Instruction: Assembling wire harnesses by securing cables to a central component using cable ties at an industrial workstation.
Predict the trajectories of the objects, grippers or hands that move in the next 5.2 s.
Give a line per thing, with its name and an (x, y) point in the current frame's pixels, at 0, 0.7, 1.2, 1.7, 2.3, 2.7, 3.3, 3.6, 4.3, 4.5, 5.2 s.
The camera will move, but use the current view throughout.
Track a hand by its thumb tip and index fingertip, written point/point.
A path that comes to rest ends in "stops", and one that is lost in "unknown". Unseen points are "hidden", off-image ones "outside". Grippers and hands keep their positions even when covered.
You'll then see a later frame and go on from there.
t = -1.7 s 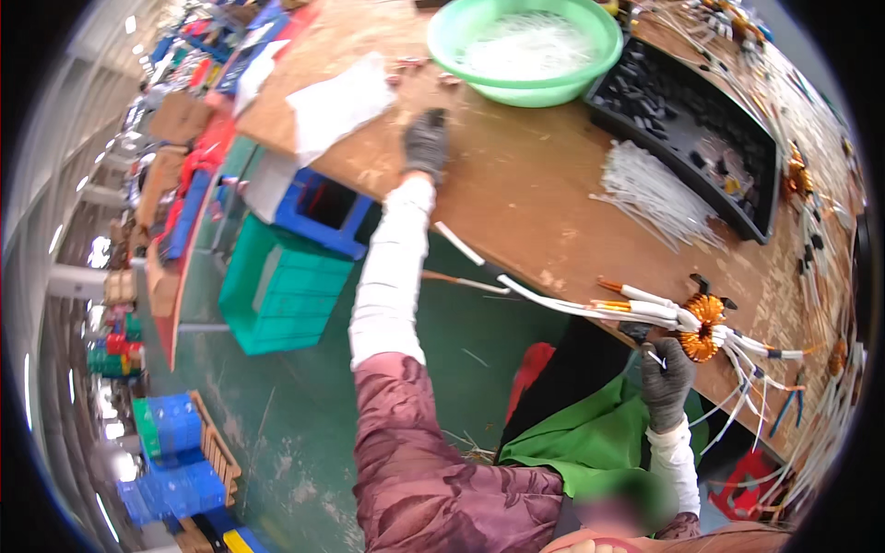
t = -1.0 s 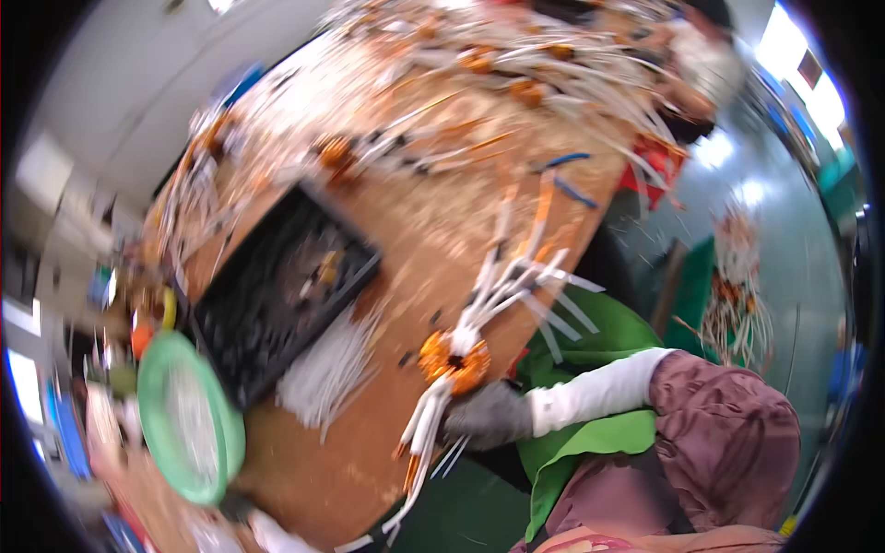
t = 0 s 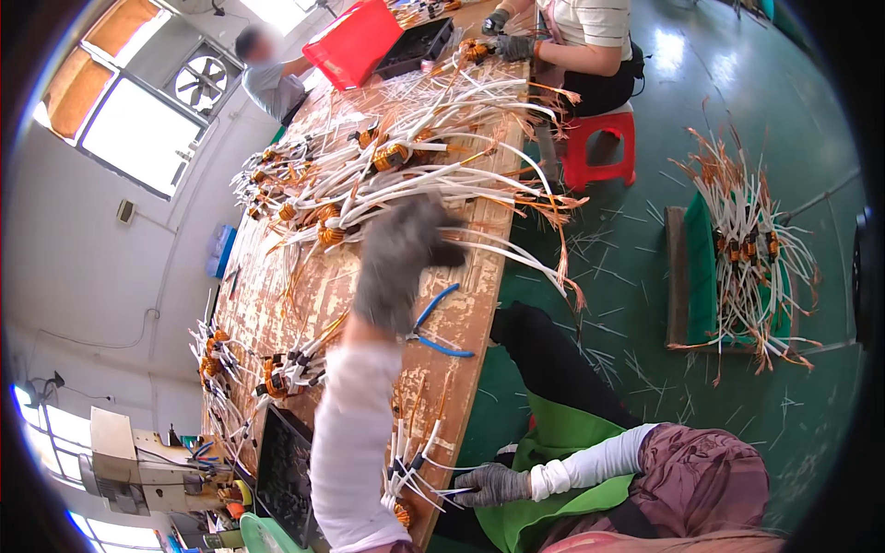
small bunch of white cable ties: (456, 491) (459, 543) (441, 535) (451, 535) (454, 540) (456, 537) (453, 540) (447, 546) (452, 531) (461, 550) (330, 447)
small pink wrapped candy: hidden hidden hidden hidden hidden hidden hidden hidden (357, 295) (420, 418) outside
left hand: (441, 198)/(447, 200) outside outside (299, 441)/(292, 436) (317, 453)/(313, 449) (311, 519)/(309, 515) outside outside (330, 256)/(344, 255) (406, 394)/(425, 387) outside/(374, 547)
right hand: (462, 504)/(466, 500) (472, 551)/(476, 544) (434, 547)/(435, 543) (437, 536)/(436, 536) (436, 537)/(435, 537) (440, 537)/(439, 534) (438, 537)/(439, 535) (439, 546)/(440, 541) (453, 534)/(457, 532) (468, 552)/(470, 547) (361, 458)/(358, 448)

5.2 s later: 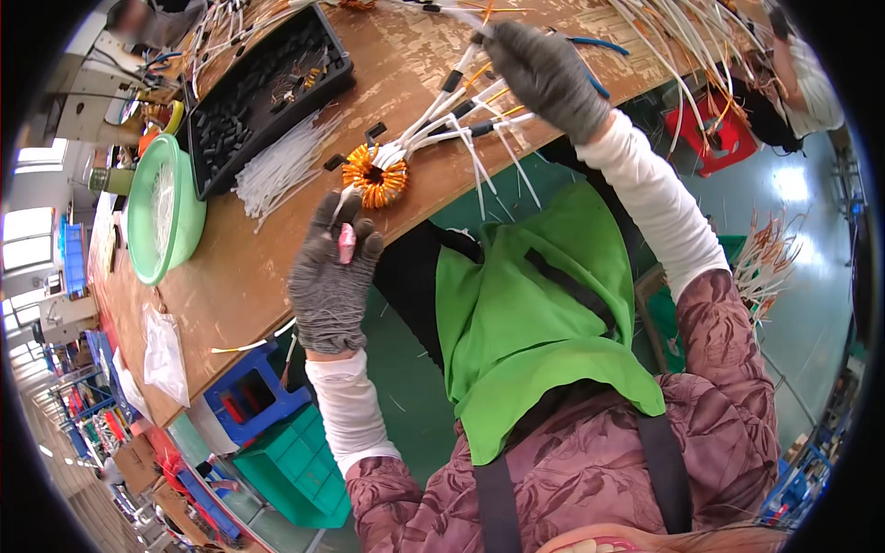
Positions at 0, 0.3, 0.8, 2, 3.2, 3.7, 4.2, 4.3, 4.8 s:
small bunch of white cable ties: (463, 17) (364, 78) (395, 96) stops
small pink wrapped candy: (346, 242) (387, 238) (380, 176) (373, 105) stops
gray work glove: hidden hidden hidden (603, 103) (406, 296) (413, 302) (398, 297) (392, 280) (485, 290)
left hand: (328, 231)/(340, 195) (374, 241)/(366, 201) (348, 161)/(354, 133) (538, 213)/(546, 183) (171, 269)/(165, 268) (163, 284)/(166, 284) (199, 273)/(198, 275) (196, 290)/(196, 287) (340, 112)/(330, 114)
right hand: (495, 51)/(494, 43) (407, 72)/(406, 62) (410, 179)/(380, 152) (617, 76)/(613, 32) (375, 279)/(387, 267) (379, 272)/(380, 263) (356, 275)/(365, 270) (345, 278)/(355, 271) (469, 257)/(500, 240)

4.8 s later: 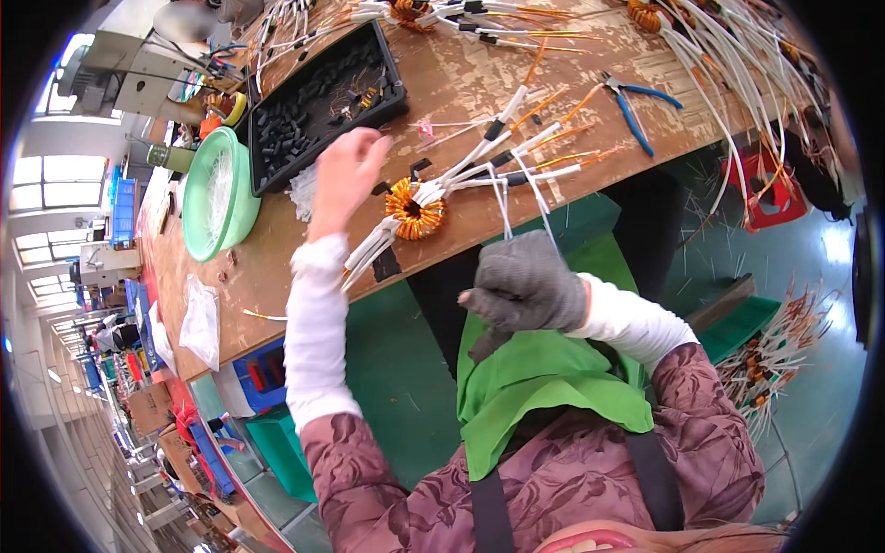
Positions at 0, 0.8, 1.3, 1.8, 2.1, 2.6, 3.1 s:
small pink wrapped candy: (425, 129) (393, 171) (421, 318) (441, 307) (350, 332) (288, 87) (428, 148)
gray work glove: (495, 329) (608, 107) stops
gray work glove: hidden hidden (504, 360) (523, 367) (505, 373) (390, 167) (458, 105)
left hand: (389, 142)/(380, 141) (387, 172)/(412, 152) (425, 315)/(432, 308) (454, 304)/(452, 297) (360, 325)/(367, 319) (314, 77)/(317, 76) (448, 162)/(432, 128)
right hand: (476, 306)/(506, 295) (508, 204)/(489, 191) (473, 358)/(452, 335) (489, 365)/(473, 332) (522, 373)/(492, 348) (554, 213)/(510, 206) (485, 138)/(474, 130)

